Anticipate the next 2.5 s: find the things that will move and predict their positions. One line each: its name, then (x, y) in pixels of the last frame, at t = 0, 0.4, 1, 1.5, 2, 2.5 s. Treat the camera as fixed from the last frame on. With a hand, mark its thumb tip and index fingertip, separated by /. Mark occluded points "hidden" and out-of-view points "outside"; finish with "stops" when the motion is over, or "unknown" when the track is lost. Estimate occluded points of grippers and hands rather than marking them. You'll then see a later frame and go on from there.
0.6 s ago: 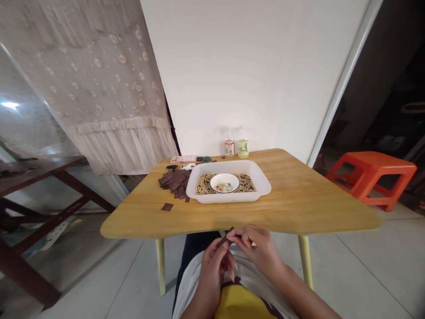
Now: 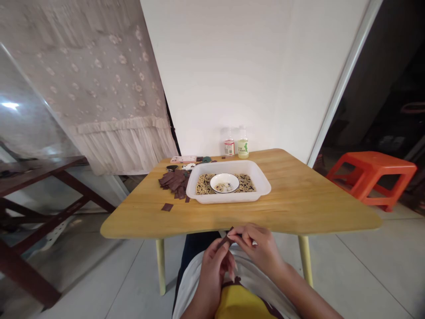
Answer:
dark brown rectangular strip: (225, 240) (225, 241) (226, 240) (226, 238) (229, 236) (260, 219)
left hand: (230, 241)/(232, 245) (230, 240)/(232, 246) (230, 241)/(233, 244) (230, 241)/(233, 244) (232, 242)/(235, 247) (250, 259)/(258, 255)
right hand: (235, 237)/(249, 250) (235, 237)/(249, 250) (235, 238)/(250, 251) (237, 235)/(253, 249) (237, 238)/(258, 241) (267, 217)/(294, 225)

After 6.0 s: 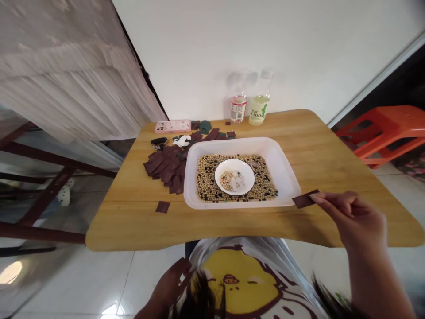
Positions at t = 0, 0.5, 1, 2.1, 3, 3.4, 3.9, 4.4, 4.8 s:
dark brown rectangular strip: (306, 198) (314, 203) (284, 224) (249, 256) (244, 246) stops
right hand: (316, 202)/(347, 218) (323, 206)/(367, 227) (296, 228)/(329, 243) (258, 264)/(276, 273) (249, 242)/(265, 249) stops

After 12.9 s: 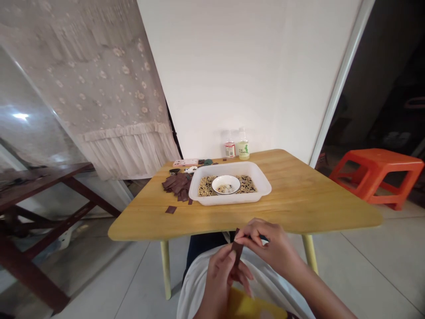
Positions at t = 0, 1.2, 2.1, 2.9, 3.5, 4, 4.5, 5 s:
left hand: (234, 251)/(245, 247) (237, 251)/(246, 246) (236, 251)/(244, 243) (233, 249)/(242, 248) (232, 247)/(240, 242) stops
right hand: (242, 239)/(262, 248) (242, 232)/(261, 244) (247, 229)/(265, 243) (239, 240)/(255, 253) (241, 237)/(257, 251) (240, 237)/(253, 252) (246, 229)/(262, 242) (239, 236)/(256, 248)

